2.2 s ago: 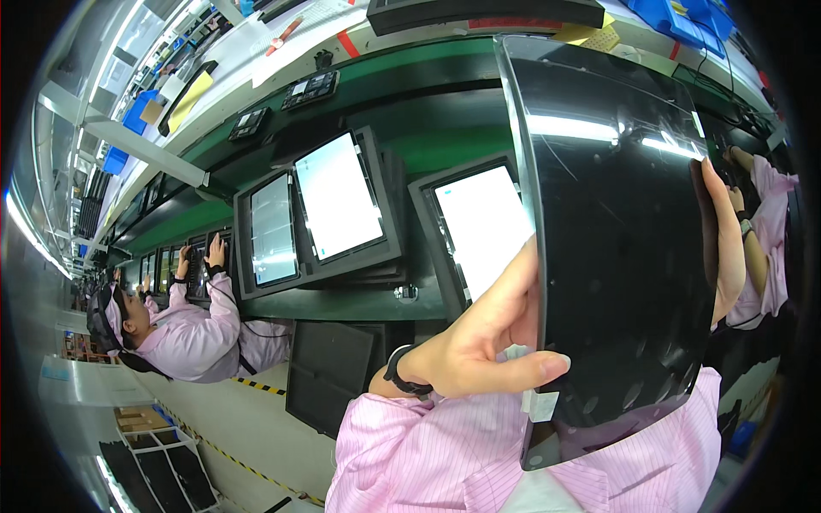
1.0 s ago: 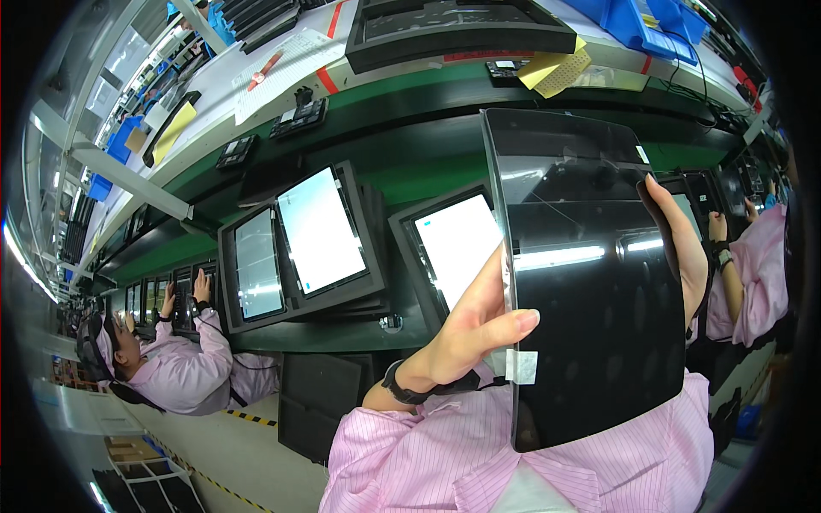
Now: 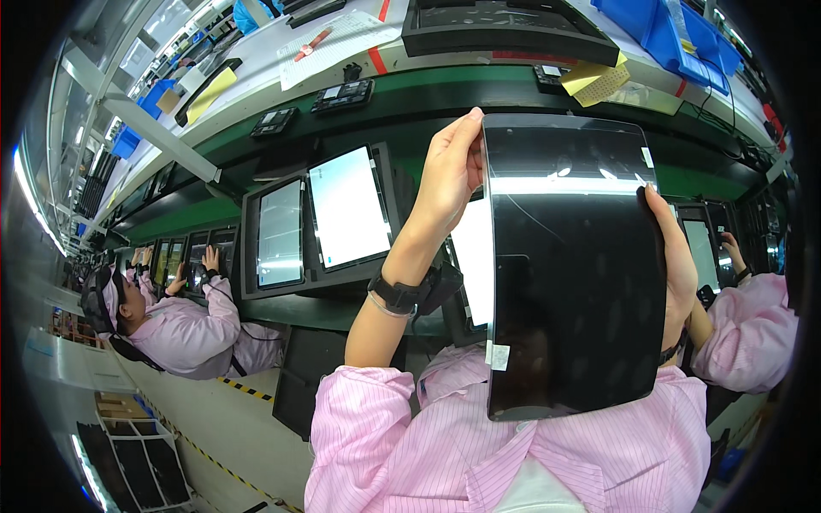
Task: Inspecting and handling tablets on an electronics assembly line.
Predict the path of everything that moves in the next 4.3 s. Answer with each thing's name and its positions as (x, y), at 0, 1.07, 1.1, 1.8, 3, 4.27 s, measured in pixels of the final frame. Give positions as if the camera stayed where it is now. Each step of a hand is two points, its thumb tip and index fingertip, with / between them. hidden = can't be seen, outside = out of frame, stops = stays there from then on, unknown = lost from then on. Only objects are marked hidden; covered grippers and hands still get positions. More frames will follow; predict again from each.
gray tablet with loose protective film: (573, 263) (563, 262) (563, 262) (638, 283) (622, 261) (581, 283)
left hand: (475, 112)/(504, 128) (455, 101)/(488, 124) (453, 99)/(486, 123) (474, 237)/(492, 278) (594, 402)/(575, 375) (621, 149)/(619, 173)
right hand: (647, 190)/(624, 184) (635, 183)/(614, 179) (633, 182)/(612, 178) (618, 155)/(614, 226) (637, 137)/(612, 181) (606, 136)/(570, 191)

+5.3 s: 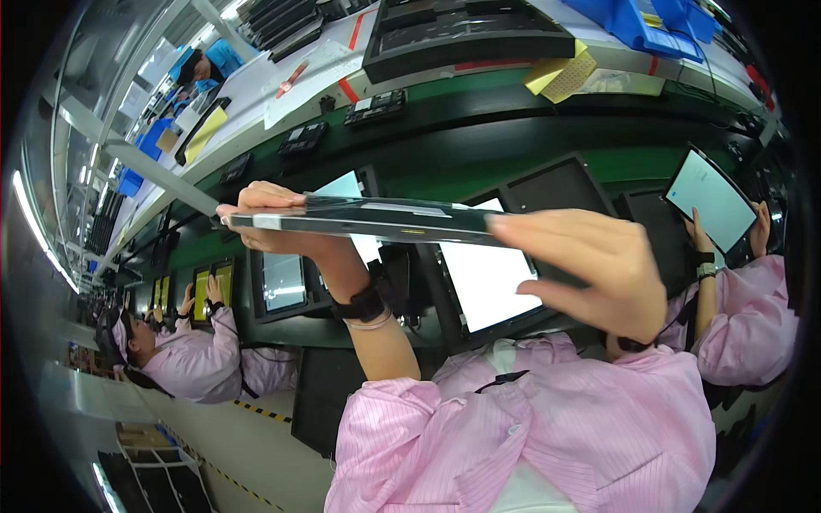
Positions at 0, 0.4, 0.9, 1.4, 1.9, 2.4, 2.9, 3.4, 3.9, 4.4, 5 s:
gray tablet with loose protective film: (372, 222) (397, 258) (404, 272) (472, 264) (460, 267) (468, 249) (413, 320) (396, 323) (411, 326) (415, 278) (426, 224)
left hand: (220, 222)/(283, 203) (241, 212)/(286, 217) (254, 207)/(300, 217) (309, 150)/(347, 183) (293, 155)/(346, 183) (311, 151)/(338, 174) (298, 213)/(316, 206) (274, 246)/(276, 236) (302, 255)/(301, 237) (346, 230)/(357, 232) (387, 211)/(387, 211)
right hand: (524, 285)/(497, 227) (551, 307)/(547, 275) (534, 262)/(537, 257) (498, 158)/(498, 166) (513, 156)/(516, 163) (503, 155)/(509, 165) (412, 120)/(429, 126) (381, 146)/(403, 151) (413, 150)/(429, 156) (414, 192)/(432, 186) (427, 200)/(443, 201)

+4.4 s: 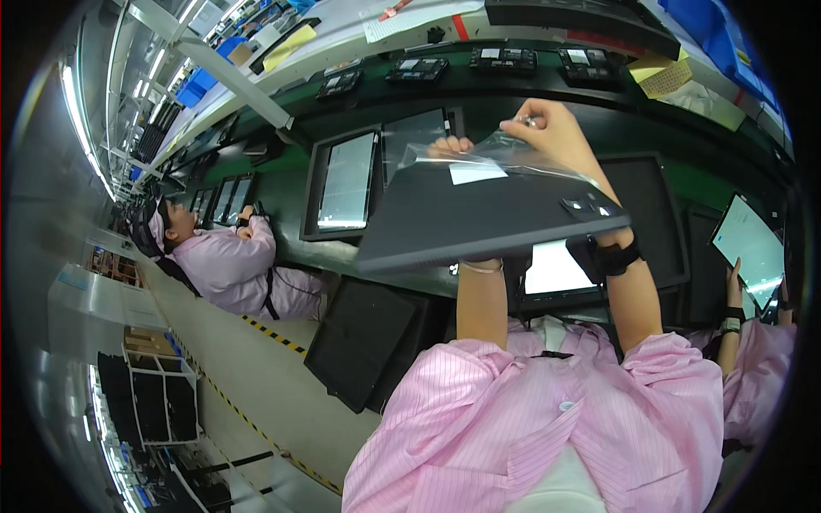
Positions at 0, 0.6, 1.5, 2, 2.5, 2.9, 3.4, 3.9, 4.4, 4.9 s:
gray tablet with loose protective film: (488, 212) (506, 167) (482, 241) (489, 248) (490, 248) (483, 249) (476, 262) (476, 269) (480, 266) (560, 217)
left hand: (431, 151)/(440, 155) (468, 148)/(468, 148) (381, 155)/(405, 166) (368, 157)/(398, 174) (363, 150)/(400, 178) (366, 165)/(394, 182) (372, 185)/(393, 189) (386, 190)/(402, 192) (406, 194)/(417, 193) (409, 217)/(485, 215)
right hand: (506, 129)/(522, 129) (514, 142)/(527, 148) (607, 290)/(608, 245) (588, 232)/(592, 215) (580, 320)/(586, 304) (537, 369)/(526, 341) (601, 282)/(583, 235) (593, 290)/(575, 263) (602, 295)/(581, 258) (661, 172)/(643, 181)

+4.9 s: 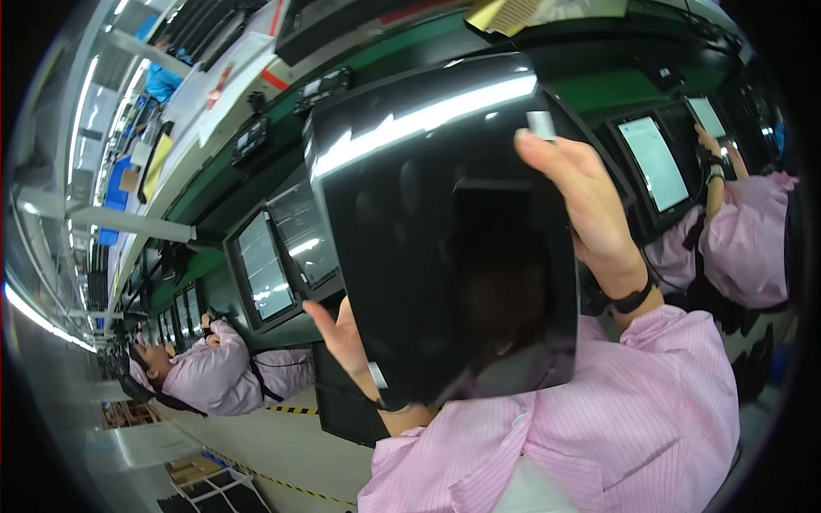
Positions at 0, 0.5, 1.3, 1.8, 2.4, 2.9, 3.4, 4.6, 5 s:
gray tablet with loose protective film: (449, 237) (497, 216) (549, 167) (518, 79) (488, 98) (410, 105) stops
black foam two-slot tray: (413, 258) (413, 258) (492, 185) (468, 93) (454, 113) (387, 120) stops
tablet showing Acer logo: (667, 74) (667, 74) (667, 74) (667, 74) (667, 74) (667, 74) hidden (610, 76) (613, 82)
left hand: (305, 310)/(368, 278) (417, 285)/(423, 254) (433, 271)/(412, 265) (388, 141)/(386, 138) (390, 105)/(386, 98) (392, 320)/(384, 314) (404, 298)/(399, 293) (376, 394)/(393, 396) (384, 396)/(384, 395)
right hand: (537, 146)/(518, 169) (556, 144)/(532, 156) (573, 130)/(589, 135) (548, 57)/(559, 64) (523, 74)/(524, 67) (468, 117)/(460, 112) (452, 143)/(455, 136) (618, 99)/(617, 91) (618, 83)/(626, 95)

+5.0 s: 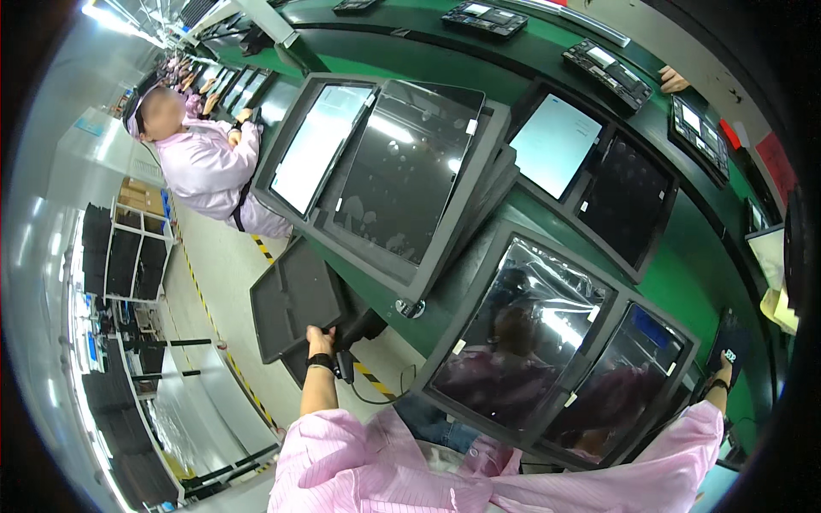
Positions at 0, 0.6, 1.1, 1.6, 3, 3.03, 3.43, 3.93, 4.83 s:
black foam two-slot tray: (298, 303) (198, 307) (345, 170) (320, 164) (332, 178) (331, 181) (281, 177) (298, 163) (161, 189)
tablet showing Acer logo: (727, 349) (744, 358) (647, 310) (409, 166) (394, 193) (394, 193) (312, 177) (343, 169) (205, 191)
left hand: (315, 324)/(317, 321) (257, 362)/(263, 349) (339, 232)/(342, 230) (333, 235)/(325, 230) (322, 248)/(295, 231) (318, 249)/(291, 232) (260, 225)/(265, 221) (279, 220)/(294, 205) (179, 273)/(182, 260)
right hand: (727, 350)/(719, 363) (735, 383)/(737, 376) (661, 371)/(677, 349) (418, 193)/(432, 195) (485, 114)/(502, 117) (483, 113)/(503, 117) (432, 72)/(449, 89) (462, 125)/(459, 119) (354, 139)/(367, 100)

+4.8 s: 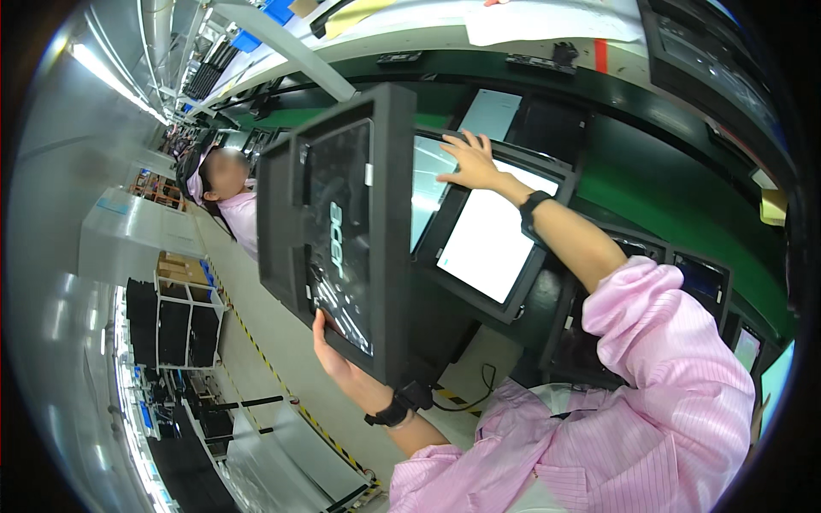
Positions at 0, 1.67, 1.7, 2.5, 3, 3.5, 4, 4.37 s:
black foam two-slot tray: (331, 231) (453, 211) stops
tablet showing Acer logo: (339, 237) (486, 229) stops
black tablet with protective film: (584, 340) (619, 317) (619, 318) (650, 397) (646, 407) (658, 411) (661, 411) (643, 424)
left hand: (320, 316)/(323, 302) (532, 331)/(533, 338) (541, 333)/(543, 339) (578, 439)/(617, 397) (575, 439)/(616, 406) (545, 448)/(595, 421) (554, 447)/(602, 415) (574, 444)/(620, 409)
right hand: (445, 180)/(445, 146) (627, 326)/(650, 309) (629, 321)/(647, 305) (683, 332)/(677, 315) (687, 336)/(681, 319) (699, 354)/(694, 330) (704, 358)/(698, 331) (707, 340)/(704, 317)

